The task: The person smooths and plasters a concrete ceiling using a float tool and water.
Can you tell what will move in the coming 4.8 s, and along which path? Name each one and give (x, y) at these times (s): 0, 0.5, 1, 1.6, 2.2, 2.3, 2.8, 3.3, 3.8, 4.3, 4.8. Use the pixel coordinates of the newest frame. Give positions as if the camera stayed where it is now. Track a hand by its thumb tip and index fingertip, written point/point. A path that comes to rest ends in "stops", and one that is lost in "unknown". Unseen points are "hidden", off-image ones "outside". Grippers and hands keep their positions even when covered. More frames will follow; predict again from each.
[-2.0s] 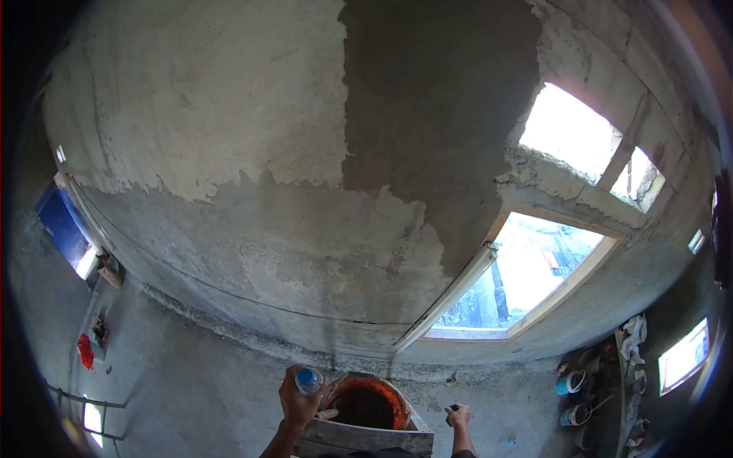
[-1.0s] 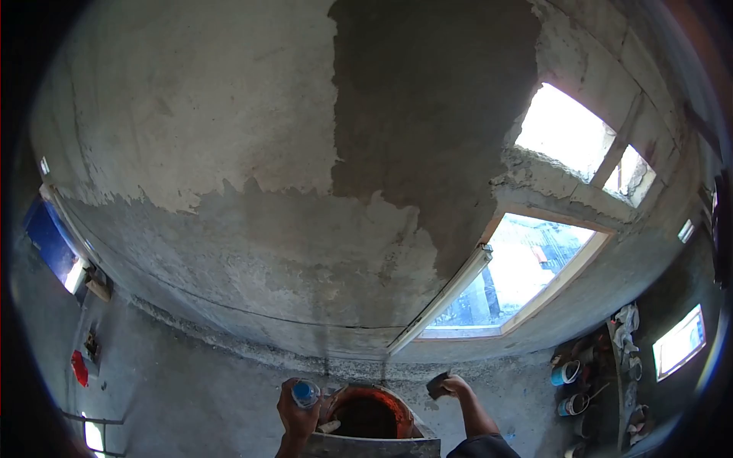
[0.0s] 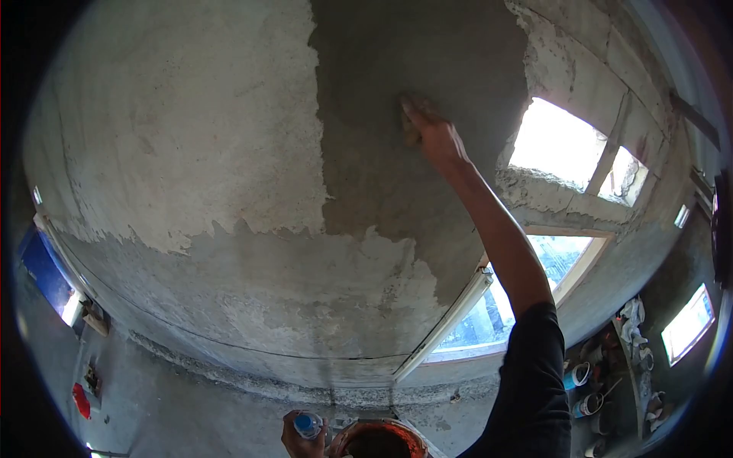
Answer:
cement-stained sponge float: (413, 118) (409, 115) (403, 115) (406, 82) (437, 52) (439, 54) (427, 55) (427, 66) (406, 59) (395, 47) (404, 37)
right hand: (420, 110)/(411, 90) (416, 111)/(404, 91) (414, 118)/(393, 94) (407, 85)/(401, 65) (433, 63)/(440, 34) (431, 61)/(434, 40) (429, 70)/(432, 40) (439, 78)/(434, 46) (404, 70)/(393, 52) (387, 61)/(382, 37) (393, 52)/(389, 26)

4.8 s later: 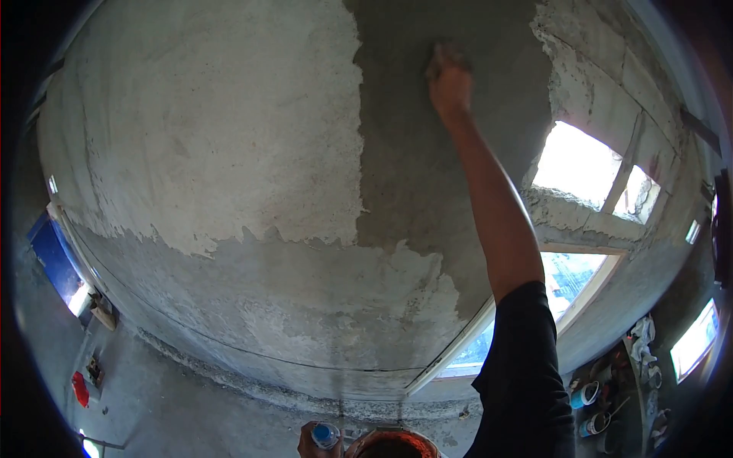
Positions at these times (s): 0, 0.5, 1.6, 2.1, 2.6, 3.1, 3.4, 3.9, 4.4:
cement-stained sponge float: (442, 61) (426, 74) (509, 45) (432, 83) (430, 69) (428, 67) (452, 70) (470, 89) (443, 82)
right hand: (432, 74)/(429, 49) (421, 79)/(426, 54) (491, 40)/(497, 33) (434, 93)/(419, 70) (426, 83)/(415, 58) (423, 79)/(416, 54) (442, 86)/(442, 57) (469, 99)/(466, 73) (441, 93)/(433, 69)

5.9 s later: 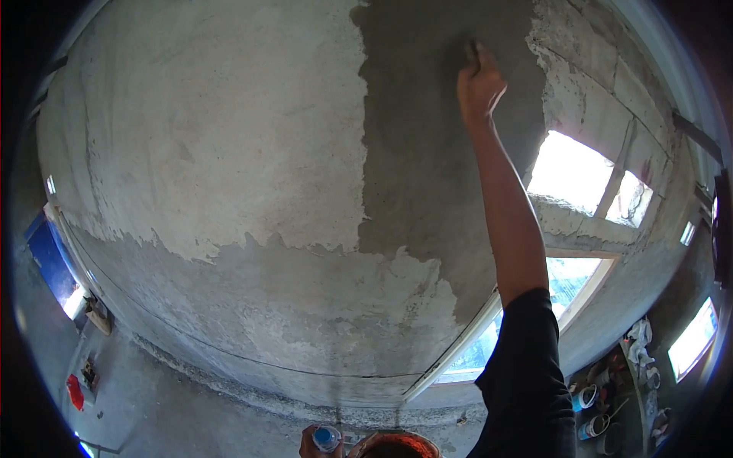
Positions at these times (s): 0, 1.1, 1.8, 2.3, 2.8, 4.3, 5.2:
clear plastic water bottle with blue cap: (326, 439) (322, 439) (328, 438) (371, 443) (375, 452) (386, 417) (313, 407)
cement-stained sponge float: (475, 57) (461, 98) (415, 239) (429, 426) (436, 424) (463, 396) (443, 80)
left hand: (343, 439)/(323, 429) (339, 440)/(320, 430) (345, 438)/(322, 427) (403, 437)/(385, 418) (419, 446)/(399, 429) (404, 404)/(387, 391) (325, 398)/(304, 392)
right hand: (462, 63)/(466, 45) (463, 102)/(459, 83) (405, 243)/(396, 239) (432, 423)/(426, 416) (441, 421)/(434, 417) (466, 388)/(461, 381) (437, 87)/(437, 67)

